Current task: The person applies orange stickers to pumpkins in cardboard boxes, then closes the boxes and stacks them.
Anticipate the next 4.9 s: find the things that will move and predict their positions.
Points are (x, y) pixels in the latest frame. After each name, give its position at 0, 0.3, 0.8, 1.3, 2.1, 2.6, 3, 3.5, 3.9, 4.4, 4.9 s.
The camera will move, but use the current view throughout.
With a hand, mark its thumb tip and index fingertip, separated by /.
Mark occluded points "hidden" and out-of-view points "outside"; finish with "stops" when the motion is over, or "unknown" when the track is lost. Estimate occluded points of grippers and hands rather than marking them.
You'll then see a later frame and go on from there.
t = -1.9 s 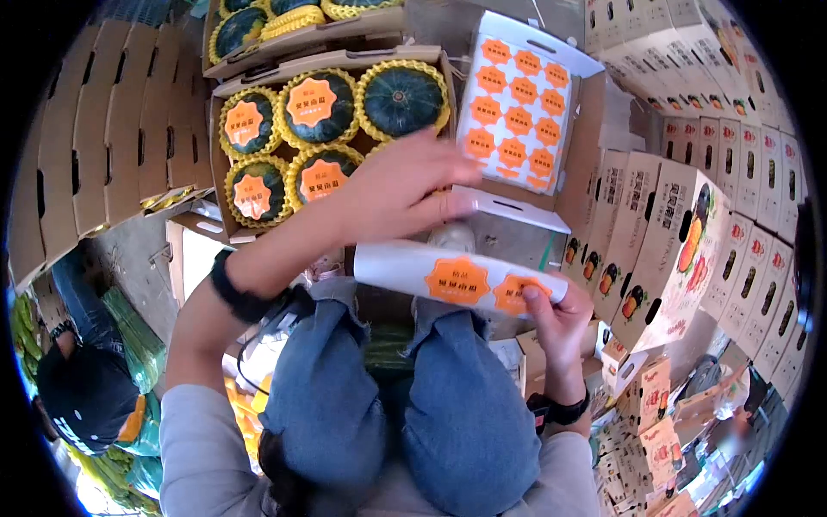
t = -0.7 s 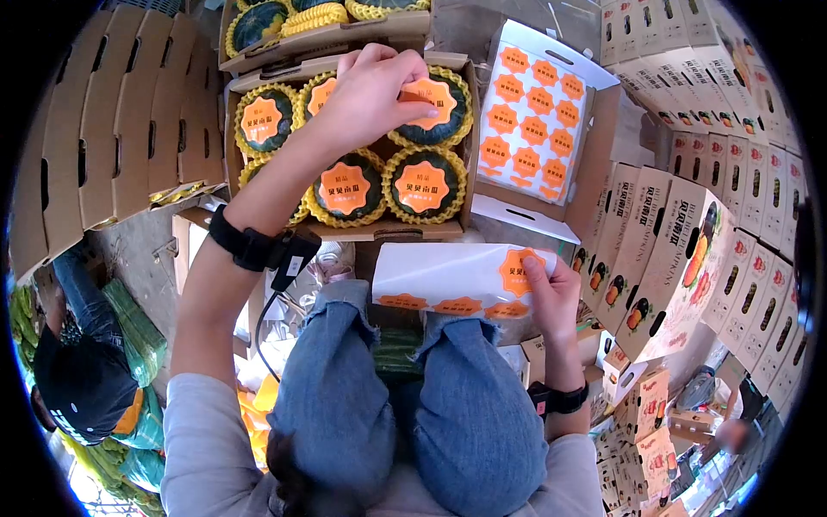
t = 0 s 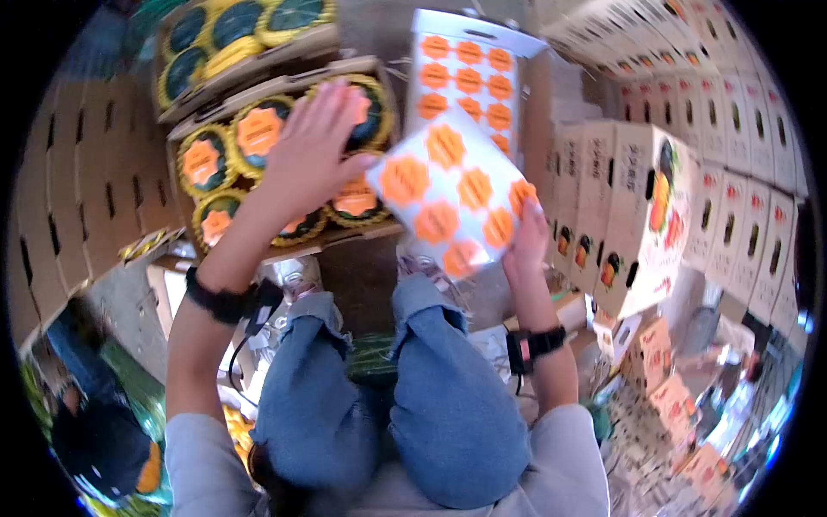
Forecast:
white sheet of orange stickers: (452, 194) (478, 126) stops
printed Bei Bei Pumpkins box lid: hidden (620, 322) (630, 312) (688, 438) (139, 189) (235, 177) (220, 197) (197, 156) (198, 141) (260, 192) (290, 211)
left hand: (365, 155)/(351, 91) (336, 159)/(338, 104) (234, 264)/(235, 233) (296, 344)/(294, 304) unknown
right hand: (529, 195)/(512, 184) (490, 280)/(484, 284) (613, 310)/(613, 320) (643, 480)/(650, 465) unknown

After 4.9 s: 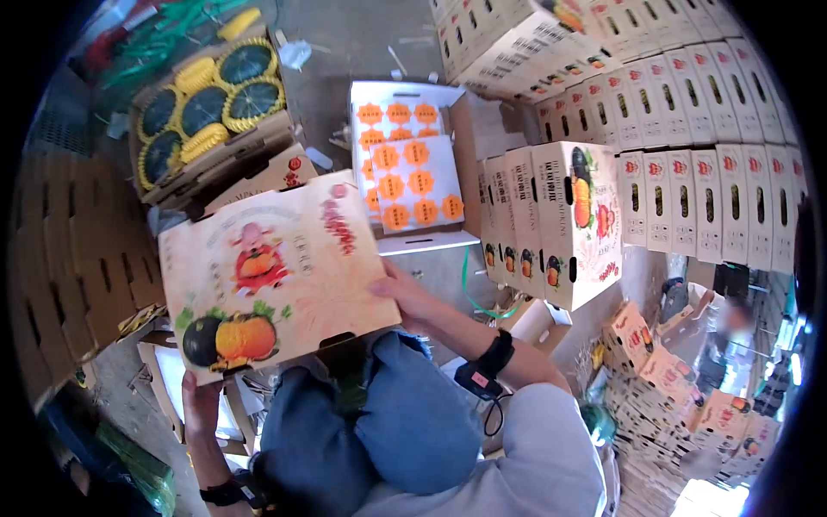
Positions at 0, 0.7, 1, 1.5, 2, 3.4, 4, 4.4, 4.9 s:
white sheet of orange stickers: (416, 184) (416, 184) (416, 184) (416, 184) (416, 184) hidden (415, 184) (445, 200) (305, 348)
printed Bei Bei Pumpkins box lid: (275, 275) (625, 229) (610, 218) stops
cardboard box of six netted pumpkins: hidden hidden hidden hidden hidden (235, 262) (252, 222) stops
left hand: (179, 373)/(205, 351) (200, 408)/(208, 368) (147, 430)/(127, 400) unknown
right hand: (366, 286)/(355, 258) (631, 296)/(617, 275) (623, 285)/(628, 279) (302, 299)/(270, 290) (126, 214)/(133, 183) (412, 223)/(383, 197) (438, 175)/(457, 162) (475, 223)/(483, 212) (423, 326)/(396, 296)

